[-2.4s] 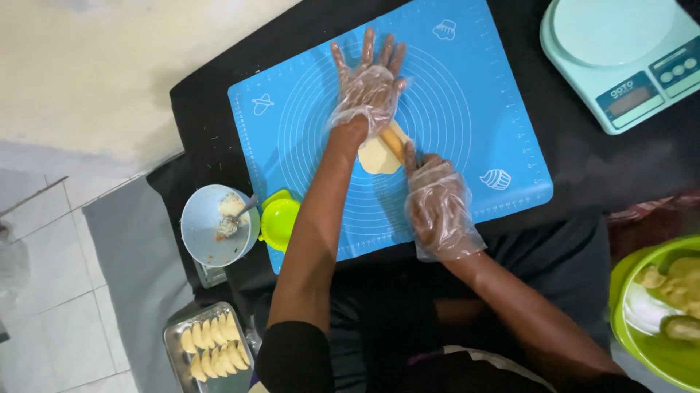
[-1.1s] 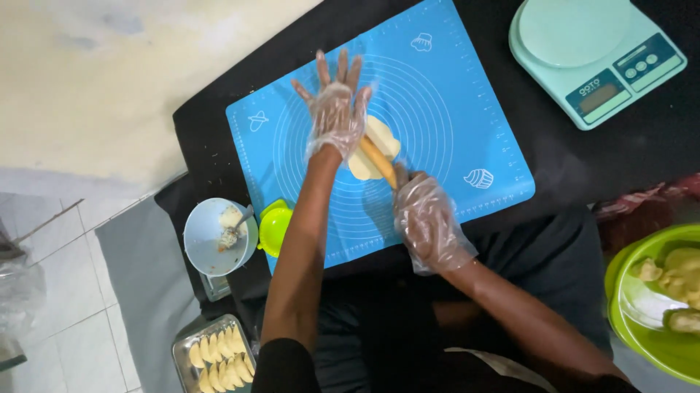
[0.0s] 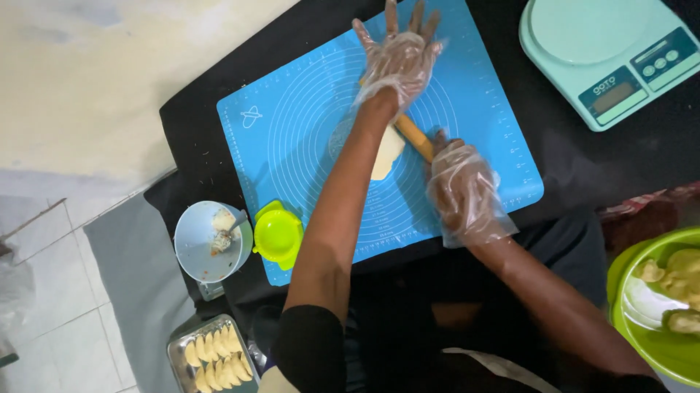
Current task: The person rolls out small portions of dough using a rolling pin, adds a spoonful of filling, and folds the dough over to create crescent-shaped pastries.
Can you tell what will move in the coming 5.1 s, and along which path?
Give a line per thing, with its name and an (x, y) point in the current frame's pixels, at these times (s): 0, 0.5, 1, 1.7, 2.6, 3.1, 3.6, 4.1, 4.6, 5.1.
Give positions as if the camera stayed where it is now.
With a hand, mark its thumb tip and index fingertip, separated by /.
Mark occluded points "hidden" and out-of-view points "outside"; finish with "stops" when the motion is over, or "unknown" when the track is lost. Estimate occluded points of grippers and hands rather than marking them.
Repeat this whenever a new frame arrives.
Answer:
wooden rolling pin: (407, 128) (378, 154) (368, 157) (334, 163) (372, 131) (375, 149) (383, 161) (391, 193) (361, 142) (377, 143)
left hand: (434, 42)/(432, 11) (402, 73)/(383, 49) (384, 83)/(359, 48) (319, 108)/(298, 83) (339, 102)/(311, 76) (336, 135)/(314, 107) (339, 161)/(317, 132) (371, 208)/(336, 173) (342, 157)/(332, 155) (357, 170)/(329, 142)
right hand: (438, 162)/(442, 134) (397, 180)/(399, 160) (379, 206)/(369, 164) (351, 214)/(340, 181) (388, 135)/(382, 100) (406, 157)/(382, 134) (422, 181)/(390, 149) (429, 198)/(421, 171) (380, 115)/(384, 117) (408, 132)/(391, 113)

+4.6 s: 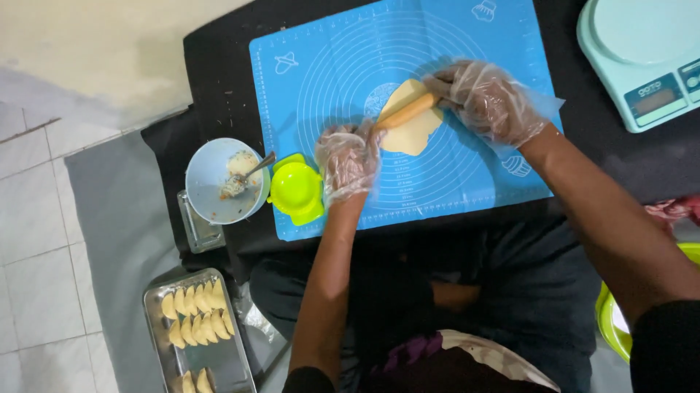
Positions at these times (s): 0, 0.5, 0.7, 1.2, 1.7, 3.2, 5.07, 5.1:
wooden rolling pin: (405, 112) (416, 119) (421, 129) (438, 149) (417, 129) (383, 78) (381, 137) (386, 139)
left hand: (383, 125)/(370, 123) (388, 144)/(365, 111) (396, 158)/(372, 122) (415, 192)/(392, 158) (385, 162)/(376, 142) (341, 107)/(344, 109) (368, 190)/(371, 173) (379, 187)/(373, 168)
right hand: (431, 87)/(432, 91) (450, 112)/(438, 89) (463, 122)/(444, 97) (482, 165)/(479, 136) (443, 118)/(440, 107) (348, 18)/outside (383, 92)/(374, 49) (379, 100)/(370, 58)

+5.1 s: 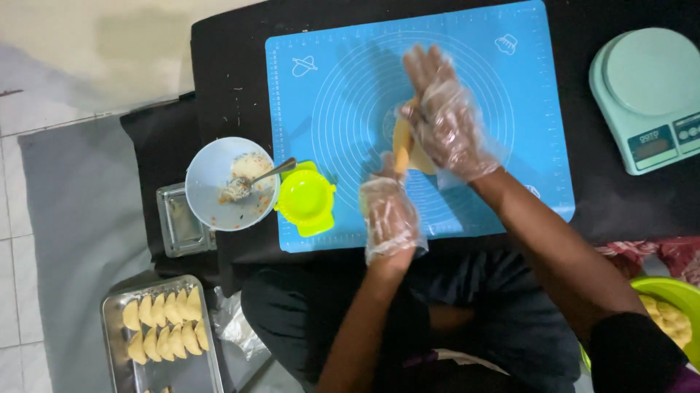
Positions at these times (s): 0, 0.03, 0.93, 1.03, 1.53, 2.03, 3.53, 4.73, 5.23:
wooden rolling pin: (405, 147) (408, 149) (379, 130) (375, 128) (435, 173) (447, 174) (430, 102) (441, 147) (438, 116)
left hand: (393, 199)/(394, 182) (401, 197)/(393, 177) (378, 182)/(360, 173) (372, 179)/(354, 171) (405, 176)/(389, 164) (397, 172)/(393, 167) (375, 50)/(357, 22) (415, 127)/(392, 94) (405, 72)/(380, 46)
right hand: (403, 102)/(406, 59) (398, 110)/(400, 67) (311, 125)/(318, 66) (315, 108)/(322, 52) (454, 174)/(453, 159) (449, 189)/(455, 177) (433, 57)/(440, 13) (450, 151)/(447, 126) (432, 105)/(436, 64)

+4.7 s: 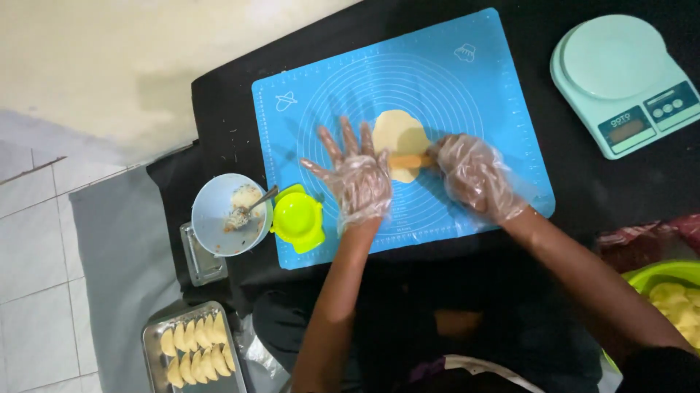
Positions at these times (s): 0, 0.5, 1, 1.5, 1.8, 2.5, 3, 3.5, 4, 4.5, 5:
wooden rolling pin: (416, 162) (413, 132) (408, 103) (402, 99) (411, 106) (405, 129) (422, 147) (442, 171) (394, 144) (401, 136) (424, 141)
left hand: (387, 147)/(364, 119) (376, 97)/(351, 76) (353, 55)/(331, 38) (351, 63)/(331, 49) (382, 117)/(365, 86) (380, 140)/(355, 113) (409, 186)/(380, 149) (416, 214)/(400, 181) (382, 191)/(374, 165) (410, 186)/(384, 144) (424, 199)/(409, 158)
right hand: (427, 164)/(419, 141) (404, 123)/(404, 85) (401, 66)/(404, 38) (413, 94)/(414, 71) (428, 93)/(427, 94) (425, 127)/(401, 107) (448, 139)/(424, 120) (474, 149)/(460, 135) (417, 121)/(401, 107) (426, 120)/(396, 102) (451, 120)/(421, 105)

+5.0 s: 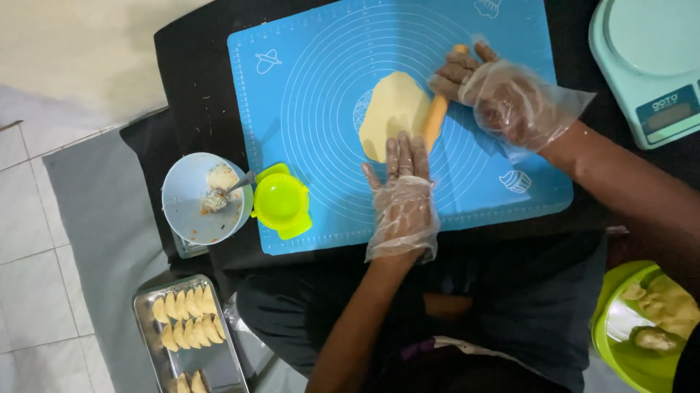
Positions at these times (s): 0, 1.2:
wooden rolling pin: (434, 120) (423, 135)
left hand: (431, 187)/(416, 140) (433, 86)/(426, 49)
right hand: (469, 94)/(434, 76) (450, 178)/(458, 148)

